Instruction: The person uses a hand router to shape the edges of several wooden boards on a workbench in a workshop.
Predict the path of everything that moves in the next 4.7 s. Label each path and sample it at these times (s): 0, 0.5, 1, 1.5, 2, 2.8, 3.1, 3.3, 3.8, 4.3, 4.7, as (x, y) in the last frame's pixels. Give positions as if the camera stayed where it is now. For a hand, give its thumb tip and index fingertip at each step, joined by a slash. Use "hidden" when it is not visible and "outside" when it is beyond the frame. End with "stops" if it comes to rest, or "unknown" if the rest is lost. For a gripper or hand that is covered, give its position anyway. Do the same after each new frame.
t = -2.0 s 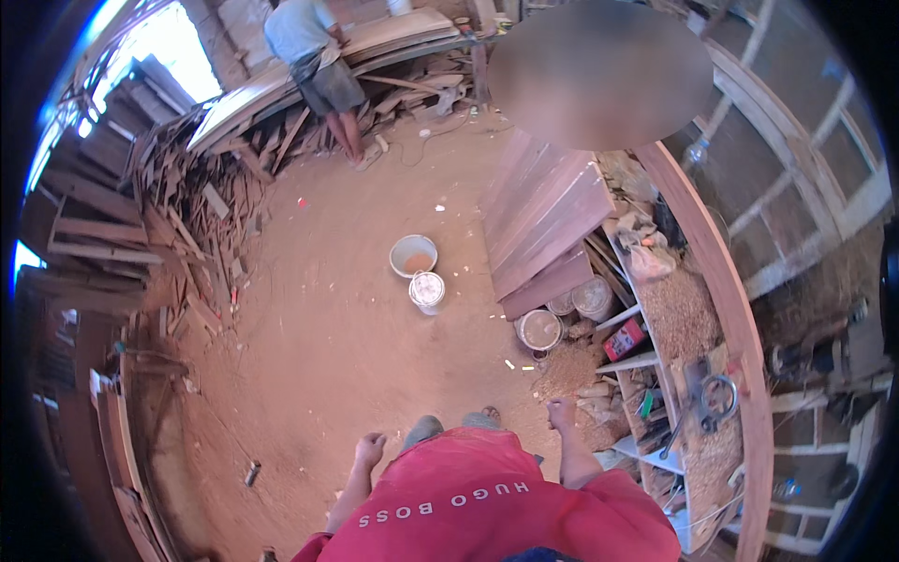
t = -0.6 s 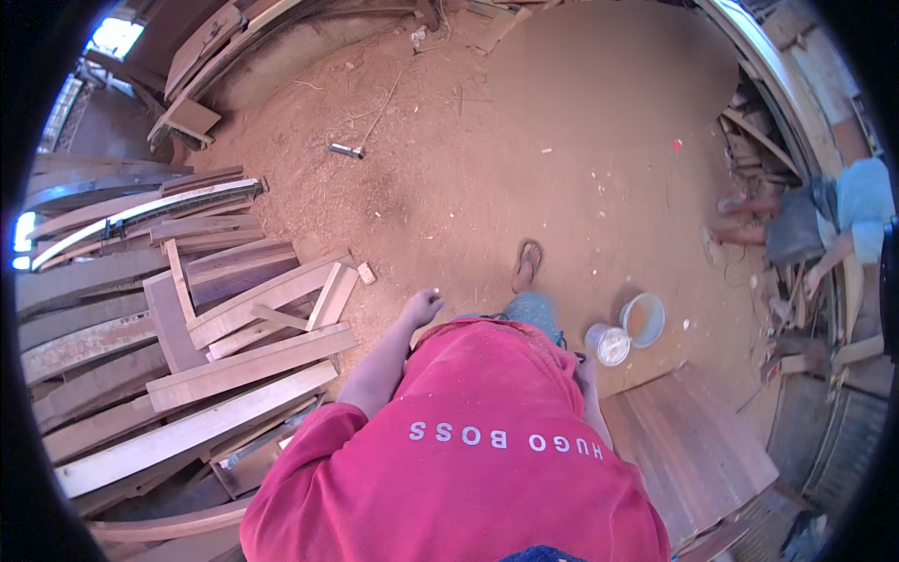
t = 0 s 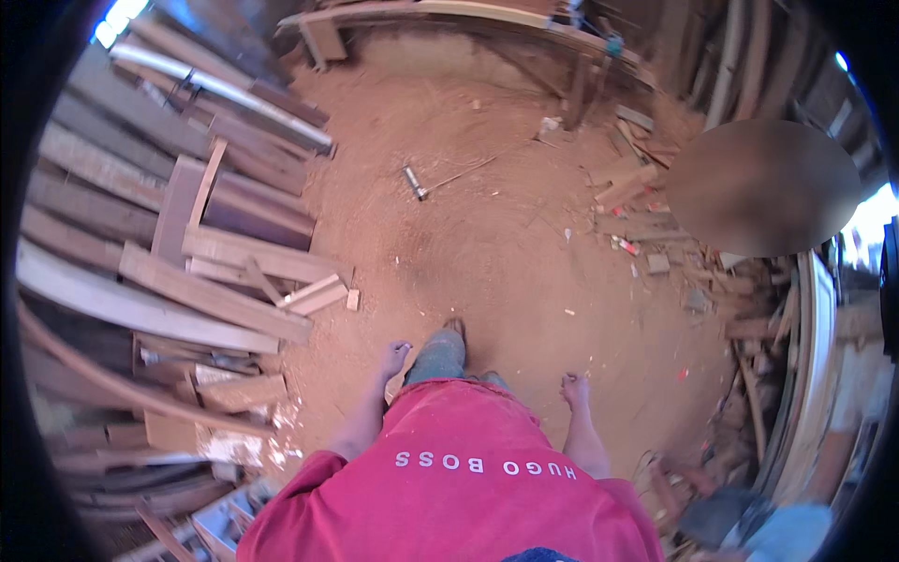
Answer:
left hand: (411, 344)/(412, 345) (406, 281)/(402, 291) (424, 171)/(421, 180) (379, 148)/(379, 157) (410, 79)/(408, 85) (413, 47)/(412, 52) (422, 47)/(420, 52) (443, 29)/(440, 34) outside outside outside
right hand: (564, 376)/(567, 375) (553, 288)/(556, 288) (532, 180)/(535, 186) (509, 89)/(513, 93) (521, 91)/(524, 95) (566, 26)/(568, 31) (580, 23)/(582, 27) (581, 27)/(582, 31) (570, 26)/(571, 28) (559, 57)/(560, 61) (564, 89)/(562, 93)

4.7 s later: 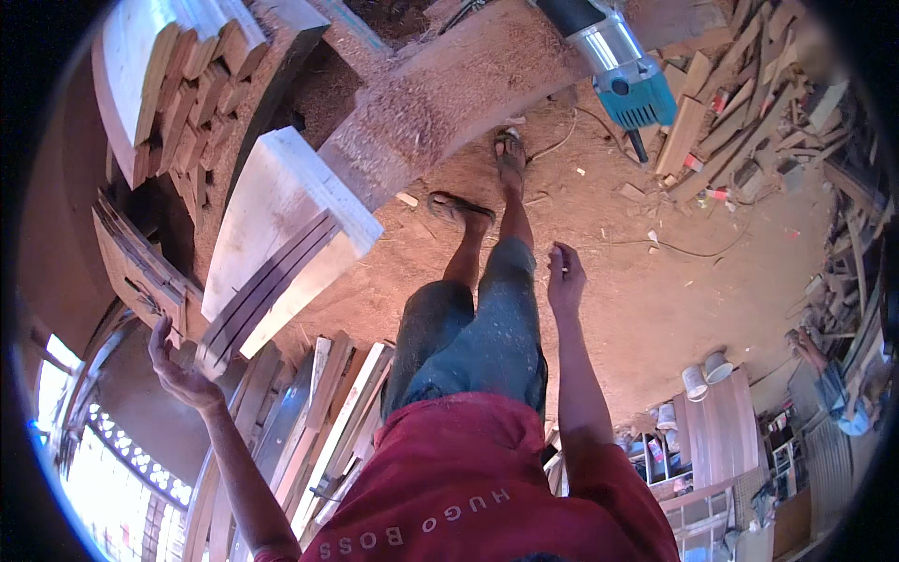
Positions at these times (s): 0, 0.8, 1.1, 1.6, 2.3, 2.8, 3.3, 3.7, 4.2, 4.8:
round black tape measure: hidden hidden hidden hidden hidden hidden hidden hidden (356, 97) (357, 71)
left hand: (174, 347)/(158, 324) (174, 365)/(164, 338) (180, 380)/(167, 336) (189, 380)/(205, 332) (213, 357)/(230, 315) (221, 332)/(219, 316) (224, 339)/(214, 322) (230, 346)/(204, 331) (223, 340)/(201, 328) (180, 360)/(161, 347)
right hand: (556, 250)/(555, 245) (573, 249)/(570, 249) (579, 238)/(576, 240) (524, 224)/(519, 209) (333, 111)/(321, 98) (345, 106)/(334, 93) (349, 108)/(338, 94) (361, 109)/(352, 90) (346, 114)/(352, 88) (326, 94)/(340, 49)

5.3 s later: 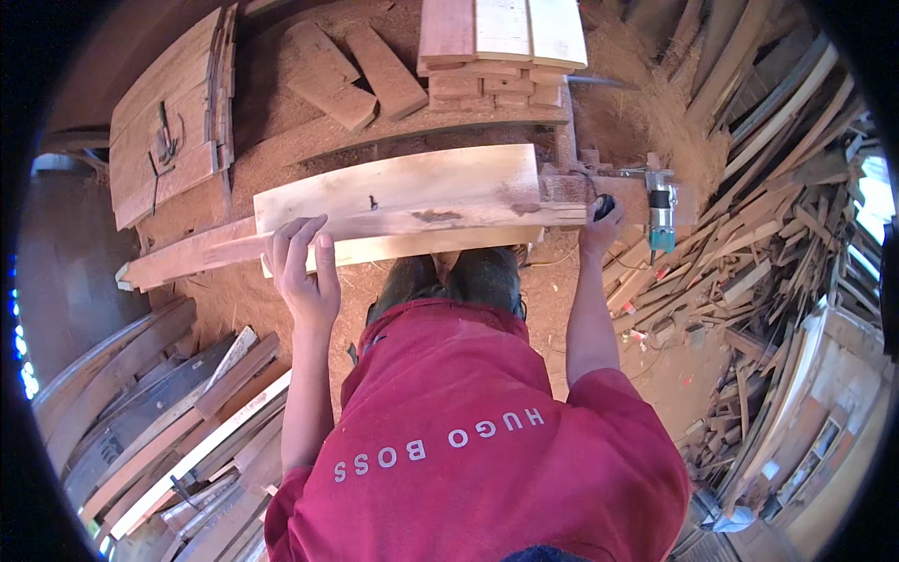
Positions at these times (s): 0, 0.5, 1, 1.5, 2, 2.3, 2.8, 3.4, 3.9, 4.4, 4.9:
round black tape measure: (603, 208) (581, 211) (645, 231) (452, 222) (178, 200) (179, 88) (188, 72) (186, 76) (184, 78) (181, 80) (185, 73)
left hand: (325, 232)/(322, 218) (308, 284)/(301, 270) (232, 316)/(229, 306) (181, 227)/(184, 214) (184, 191)/(190, 184) (193, 88)/(180, 84) (194, 74)/(179, 74) (182, 85)/(167, 85) (180, 84)/(165, 87) (176, 87)/(161, 92) (192, 81)/(179, 79)
right hand: (589, 203)/(606, 196) (567, 210)/(585, 199) (650, 218)/(653, 226) (400, 216)/(415, 176) (177, 213)/(195, 181) (259, 138)/(277, 120) (405, 70)/(421, 69) (467, 85)/(477, 88) (492, 96)/(501, 98) (481, 97)/(488, 99) (408, 31)/(417, 32)

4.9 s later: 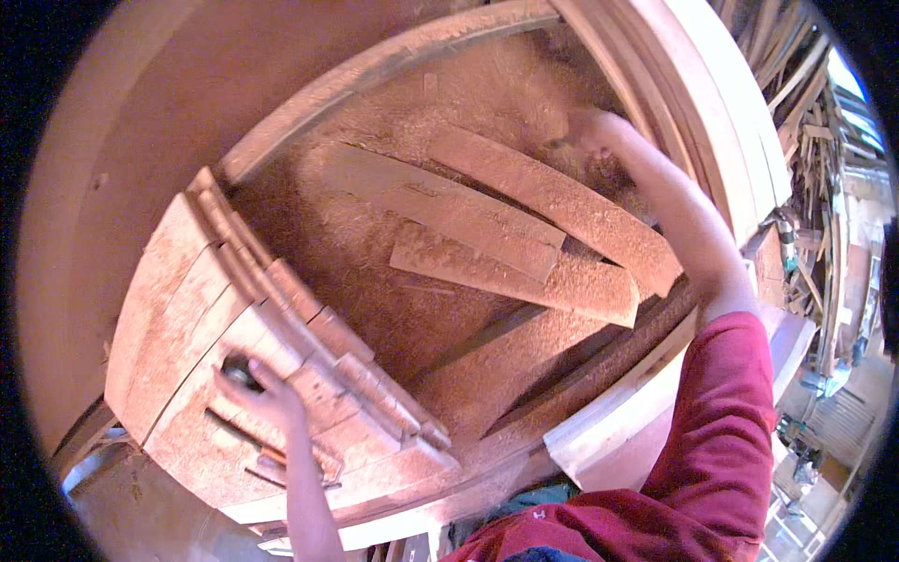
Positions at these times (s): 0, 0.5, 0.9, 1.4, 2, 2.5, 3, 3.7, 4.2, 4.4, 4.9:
round black tape measure: (240, 372) (218, 378) (244, 383) (244, 383) (244, 383) (244, 383) hidden hidden hidden hidden hidden
wide steel chisel: (559, 142) (669, 534) outside (721, 489) (767, 400) (800, 339) (805, 316) stops
left hand: (250, 361)/(214, 366) (237, 367)/(207, 357) (438, 491)/(432, 484) (680, 513)/(675, 502) (689, 456)/(671, 451) (675, 469)/(661, 455) (665, 469)/(650, 454) (659, 468)/(641, 457) (659, 465)/(642, 458) (659, 463)/(640, 458) (651, 465)/(629, 460)
right hand: (573, 141)/(577, 138) (675, 553)/(666, 524) outside (704, 508)/(707, 497) (758, 426)/(765, 413) (806, 354)/(807, 339) (818, 310)/(816, 305) stops

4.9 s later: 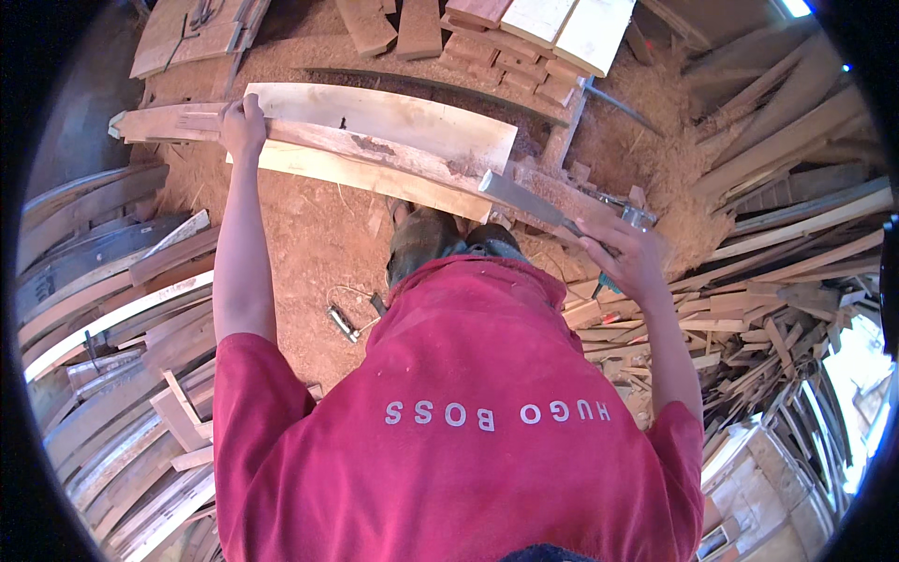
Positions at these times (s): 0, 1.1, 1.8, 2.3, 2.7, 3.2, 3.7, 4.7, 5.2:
wide steel chisel: (549, 215) (538, 213) (525, 203) (483, 182) (441, 163) (466, 98) (575, 186) outside outside
left hand: (253, 95)/(256, 107) (257, 94)/(257, 98) (257, 96)/(258, 101) (260, 95)/(260, 98) (259, 96)/(261, 99) (259, 101)/(262, 97) (389, 235)/(396, 212) (203, 228)/(210, 225) (186, 263)/(194, 266)
right hand: (578, 241)/(577, 220) (569, 231)/(566, 210) (561, 228)/(557, 210) (529, 210)/(524, 189) (488, 188)/(482, 166) (469, 87)/(462, 97) (564, 183)/(561, 182) outside (246, 9)/(268, 1)

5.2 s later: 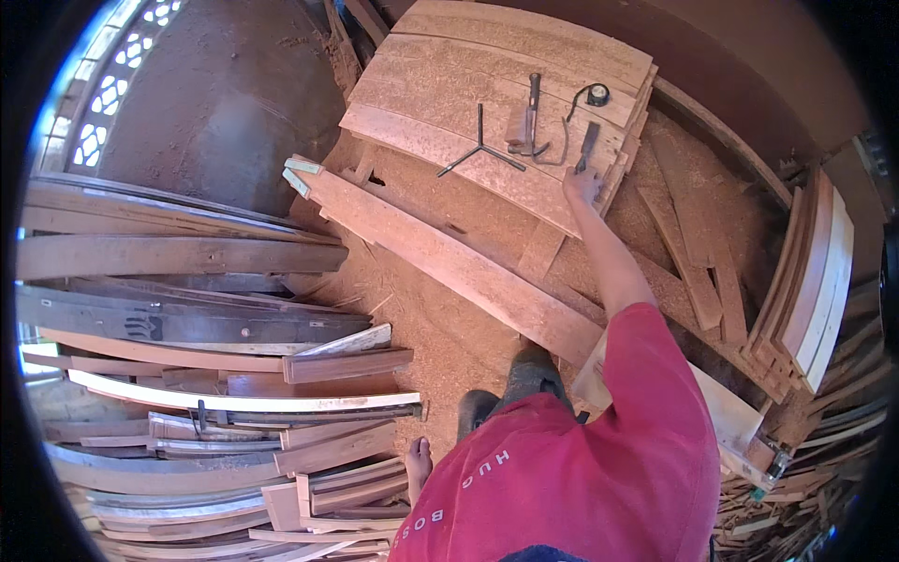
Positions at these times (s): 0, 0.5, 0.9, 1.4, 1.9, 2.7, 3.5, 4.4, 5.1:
reddish wooden panel: (730, 452) (730, 452) (730, 452) (730, 452) (659, 449) (662, 416) (674, 402) (707, 428) (706, 426)
teal and silver hand router: (771, 471) (771, 471) (771, 471) (771, 471) (771, 471) (771, 471) (771, 471) (748, 452) (770, 459)
left hand: (426, 438)/(427, 438) (428, 324)/(432, 326) (584, 343)/(603, 320) (606, 396)/(636, 381) (560, 400)/(562, 370) (584, 364)/(575, 334) (573, 350)/(554, 325) (616, 439)/(608, 427) (610, 424)/(600, 413)
right hand: (569, 168)/(591, 170) (601, 185)/(610, 174) (674, 536)/(678, 530) (613, 529)/(616, 520) (656, 468)/(644, 468) (642, 439)/(632, 440) (728, 477)/(719, 472) (754, 458)/(753, 448) (774, 465)/(777, 454)

